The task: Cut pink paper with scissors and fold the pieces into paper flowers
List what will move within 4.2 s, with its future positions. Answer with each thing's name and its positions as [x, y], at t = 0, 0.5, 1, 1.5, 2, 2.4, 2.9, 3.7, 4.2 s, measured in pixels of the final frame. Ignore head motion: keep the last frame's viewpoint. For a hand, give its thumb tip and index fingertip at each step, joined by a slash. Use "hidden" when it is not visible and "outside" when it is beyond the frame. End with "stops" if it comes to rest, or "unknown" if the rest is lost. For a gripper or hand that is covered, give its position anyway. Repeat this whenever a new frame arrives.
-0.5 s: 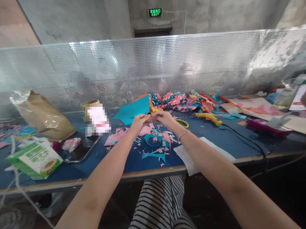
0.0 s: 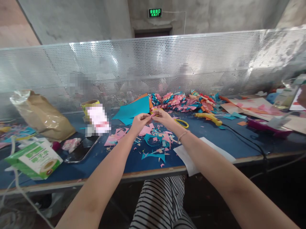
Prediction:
left hand: [153, 117]/[151, 117] [152, 116]/[151, 117] [149, 117]/[150, 115] [148, 115]/[150, 115] [151, 115]/[147, 112] [152, 116]/[152, 113] stops
right hand: [153, 118]/[152, 113] [153, 118]/[153, 114] [156, 117]/[155, 113] [159, 116]/[155, 114] [157, 115]/[153, 114] [156, 115]/[153, 112] stops

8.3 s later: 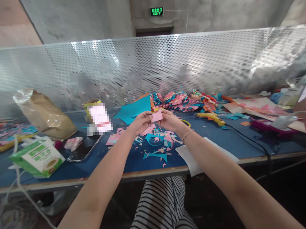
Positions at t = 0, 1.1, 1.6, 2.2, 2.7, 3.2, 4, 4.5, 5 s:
right hand: [157, 114]/[159, 113] [155, 114]/[156, 113] [154, 113]/[157, 110] [153, 115]/[154, 112] [154, 120]/[153, 117] [154, 117]/[152, 115] [155, 114]/[157, 112] [155, 114]/[155, 109] [155, 113]/[154, 109]

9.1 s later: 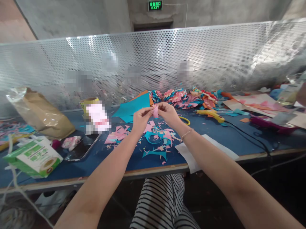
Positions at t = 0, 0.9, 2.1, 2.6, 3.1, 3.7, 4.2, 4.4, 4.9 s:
left hand: [154, 111]/[155, 109] [153, 110]/[153, 110] [154, 111]/[154, 110] [153, 111]/[153, 111] [152, 110]/[152, 111] [152, 110]/[152, 110] [151, 109]/[152, 110] [152, 109]/[151, 110] [151, 109]/[149, 106]

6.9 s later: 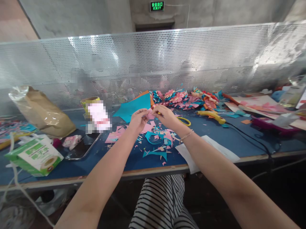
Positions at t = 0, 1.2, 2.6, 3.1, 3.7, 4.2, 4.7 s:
left hand: [150, 111]/[146, 110] [153, 111]/[149, 109] [154, 112]/[154, 112] stops
right hand: [154, 114]/[152, 115] [154, 113]/[156, 110] [154, 113]/[154, 111] [153, 112]/[154, 110] [155, 110]/[158, 111] stops

